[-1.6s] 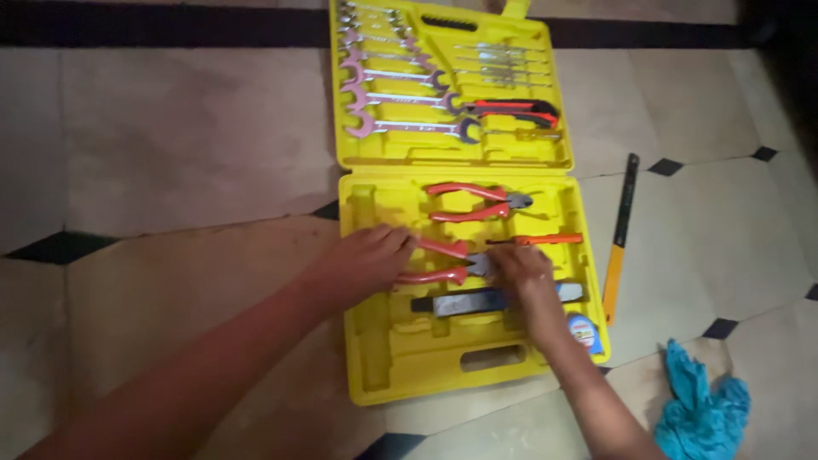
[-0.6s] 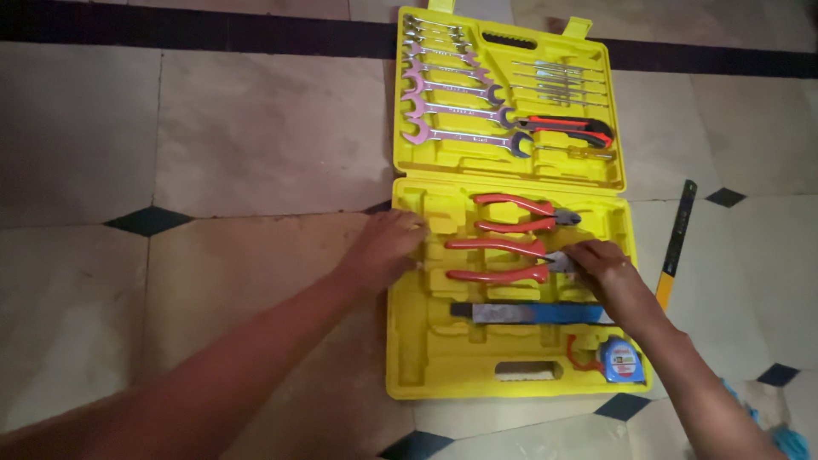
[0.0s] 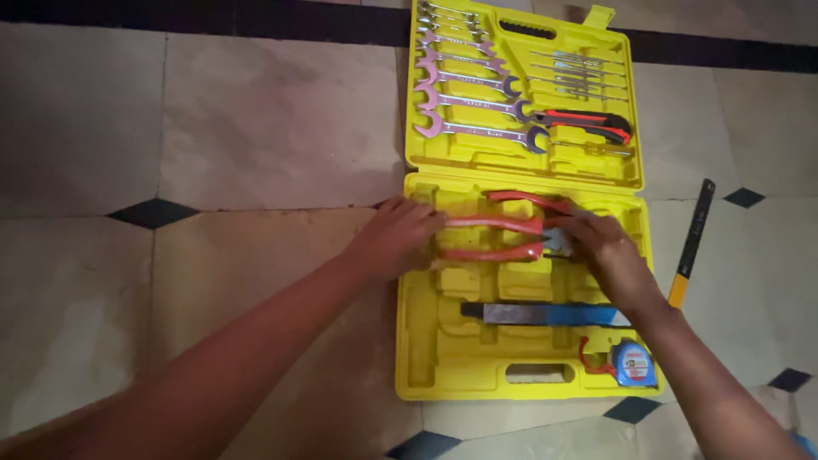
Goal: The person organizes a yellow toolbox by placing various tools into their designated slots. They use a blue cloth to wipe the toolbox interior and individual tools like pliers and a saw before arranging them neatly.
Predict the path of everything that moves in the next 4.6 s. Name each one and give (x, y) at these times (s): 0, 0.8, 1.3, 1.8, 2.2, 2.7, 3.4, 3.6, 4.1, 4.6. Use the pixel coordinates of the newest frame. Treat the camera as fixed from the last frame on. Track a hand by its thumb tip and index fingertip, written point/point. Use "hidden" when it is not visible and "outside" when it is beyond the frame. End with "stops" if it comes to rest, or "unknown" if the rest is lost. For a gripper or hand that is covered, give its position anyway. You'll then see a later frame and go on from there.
large red-handled combination pliers: (511, 239) (510, 239) (516, 259) (511, 244) (511, 228) (508, 227) (500, 253) (500, 256) (499, 253) (437, 264)
left hand: (431, 270)/(442, 216) (438, 250)/(448, 224) (442, 281)/(450, 248) (437, 251)/(445, 227) (437, 238)/(440, 215) (439, 240)/(445, 212) (430, 262)/(438, 240) (439, 278)/(437, 258) (435, 329)/(435, 292) (453, 369)/(438, 337)
right hand: (574, 251)/(563, 224) (576, 261)/(564, 230) (574, 272)/(568, 246) (572, 268)/(566, 238) (571, 252)/(560, 218) (563, 246)/(554, 214) (564, 280)/(556, 252) (566, 279)/(566, 246) (494, 277)/(526, 262) (449, 287)/(459, 258)

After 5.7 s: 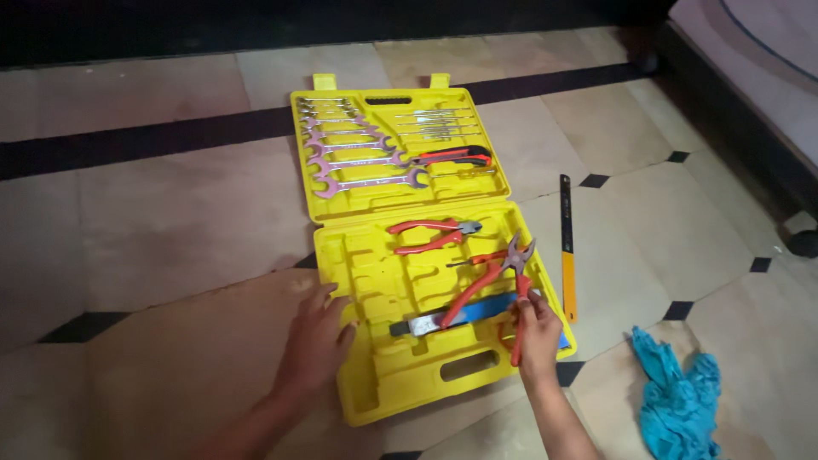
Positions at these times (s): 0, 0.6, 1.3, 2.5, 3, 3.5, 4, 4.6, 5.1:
orange and black hacksaw blade: (567, 248) (570, 257) (579, 256) (407, 286) (380, 303) (431, 319) (383, 307) (357, 309) (348, 300)
left hand: (352, 326)/(347, 298) (321, 304)/(317, 276) (313, 299)/(313, 271) (377, 297)/(348, 286) (376, 327)/(388, 303) (338, 311)/(336, 289) (315, 289)/(317, 300) (314, 295)/(317, 321) (286, 306)/(294, 319)
right hand: (524, 300)/(521, 290) (581, 297)/(583, 303) (589, 310)/(597, 307) (475, 389)/(473, 373) (438, 411)/(423, 405) (453, 408)/(443, 407) (419, 407)/(418, 379) (394, 410)/(396, 392) (375, 364)/(374, 355)

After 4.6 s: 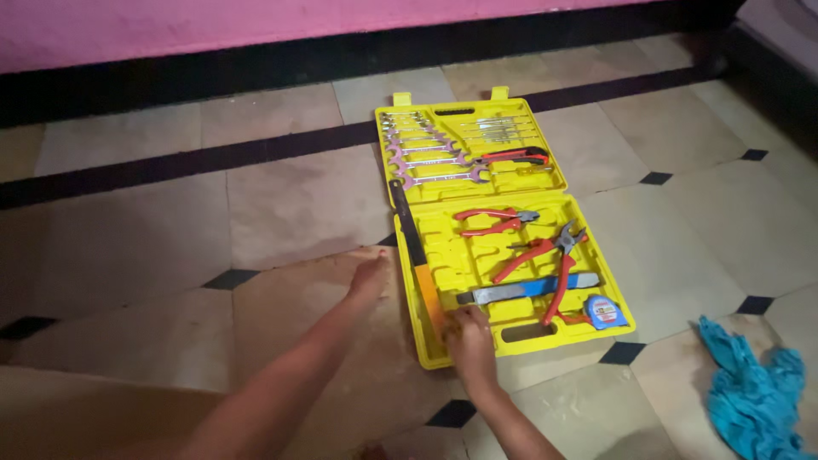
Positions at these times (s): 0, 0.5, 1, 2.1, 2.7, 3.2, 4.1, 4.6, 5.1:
large red-handled combination pliers: (552, 262) (552, 262) (552, 262) (552, 262) (552, 262) (552, 262) (524, 271) (421, 271) (413, 263)
orange and black hacksaw blade: (419, 262) (413, 256) (417, 249) (505, 247) (484, 223) (482, 205) stops
left hand: (385, 255)/(387, 278) (362, 266)/(368, 277) (368, 264)/(373, 275) (366, 277)/(367, 284) (374, 283)/(380, 288) (370, 281)/(376, 284) (389, 286)/(389, 287) (401, 294)/(396, 297) (401, 295)/(399, 296)
right hand: (448, 329)/(450, 317) (434, 302)/(433, 295) (428, 293)/(430, 286) (474, 267)/(482, 272) (450, 241)/(446, 237) (464, 231)/(460, 242) (518, 257)/(521, 250) (431, 263)/(420, 250) (426, 269)/(429, 257)

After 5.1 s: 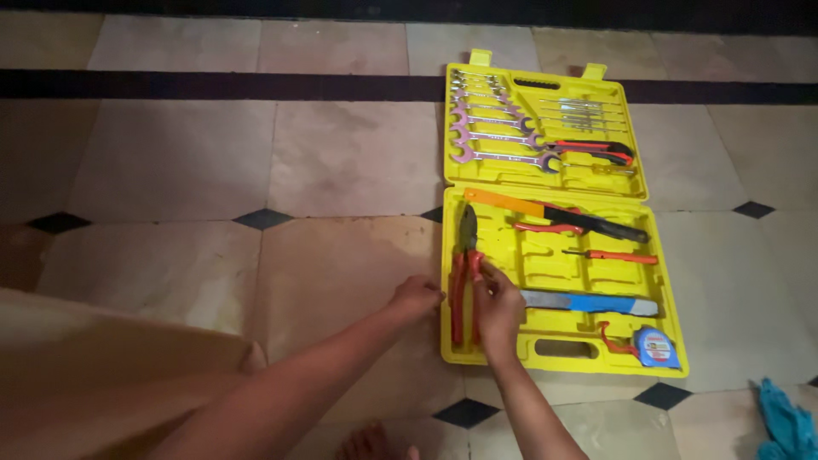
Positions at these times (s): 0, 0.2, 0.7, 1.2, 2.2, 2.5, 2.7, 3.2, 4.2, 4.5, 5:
blue and silver flat blade: (583, 303) (583, 303) (583, 303) (583, 303) (583, 303) (583, 303) (583, 303) (583, 303) (590, 309) (590, 307) (602, 295)
left hand: (442, 295)/(439, 294) (442, 296)/(438, 293) (440, 296)/(437, 296) (431, 291)/(428, 289) (438, 291)/(435, 290) (438, 289)/(432, 288) (435, 289)/(432, 290) (434, 282)/(433, 281) (413, 273)/(414, 265) stops
right hand: (480, 279)/(486, 265) (480, 288)/(485, 276) (479, 281)/(481, 282) (507, 302)/(514, 294) (478, 315)/(489, 291) (487, 304)/(500, 284) (500, 312)/(515, 294) (686, 385)/(698, 376) (604, 323)/(591, 301) (618, 336)/(589, 301) (593, 306)/(598, 295)

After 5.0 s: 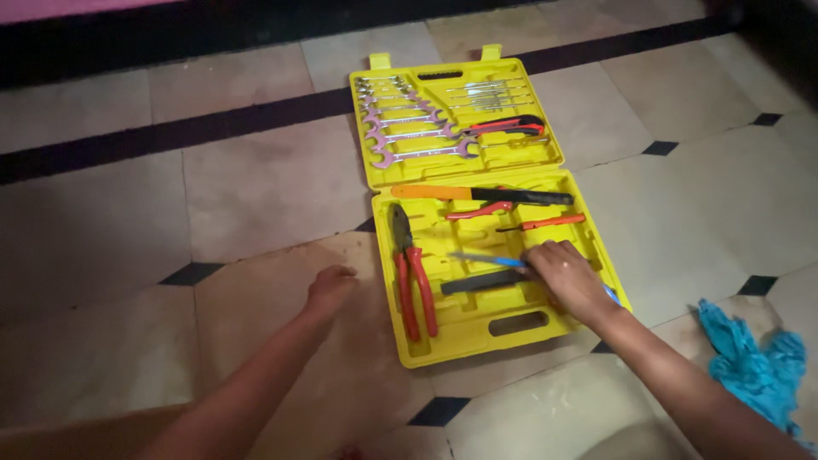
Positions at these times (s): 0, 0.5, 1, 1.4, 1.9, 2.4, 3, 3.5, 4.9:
large red-handled combination pliers: (410, 264) (409, 261) (393, 249) (348, 216) (337, 219) (345, 215) (442, 204) (477, 277) (530, 267)
blue and silver flat blade: (524, 264) (480, 268) (460, 279) (407, 278) (402, 280) (398, 273) stops
left hand: (354, 283)/(353, 275) (439, 288)/(416, 271) (402, 267)/(405, 277) (361, 251)/(359, 260) (353, 249)/(353, 258) (360, 252)/(357, 244) (454, 257)/(438, 250) (388, 302)/(390, 299) (357, 301)/(353, 298)
right hand: (526, 276)/(527, 264) (482, 266)/(487, 265) (461, 276)/(470, 278) (404, 270)/(417, 267) (416, 275)/(415, 272) (417, 271)/(414, 257) (484, 228)/(419, 218) (467, 299)/(478, 287) (557, 274)/(545, 244)

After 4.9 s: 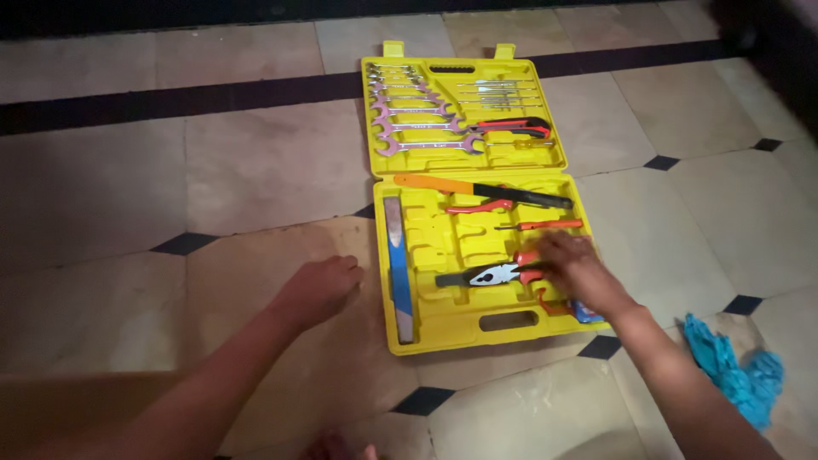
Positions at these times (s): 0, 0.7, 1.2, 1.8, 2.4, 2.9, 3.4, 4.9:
blue cloth: (736, 371) (736, 371) (736, 371) (736, 371) (736, 371) (736, 371) (736, 371) (635, 281)
left hand: (353, 289)/(348, 286) (360, 276)/(357, 272) (354, 269)/(356, 257) (364, 259)/(365, 245) (353, 264)/(359, 248) (356, 265)/(360, 250) (359, 260)/(364, 247) (376, 281)/(369, 252)
right hand: (550, 278)/(542, 248) (558, 267)/(589, 240) (525, 226)/(516, 200) (503, 203)/(483, 181) (509, 188)/(502, 182) (508, 198)/(503, 187) (582, 264)/(561, 240) (643, 284)/(648, 272)

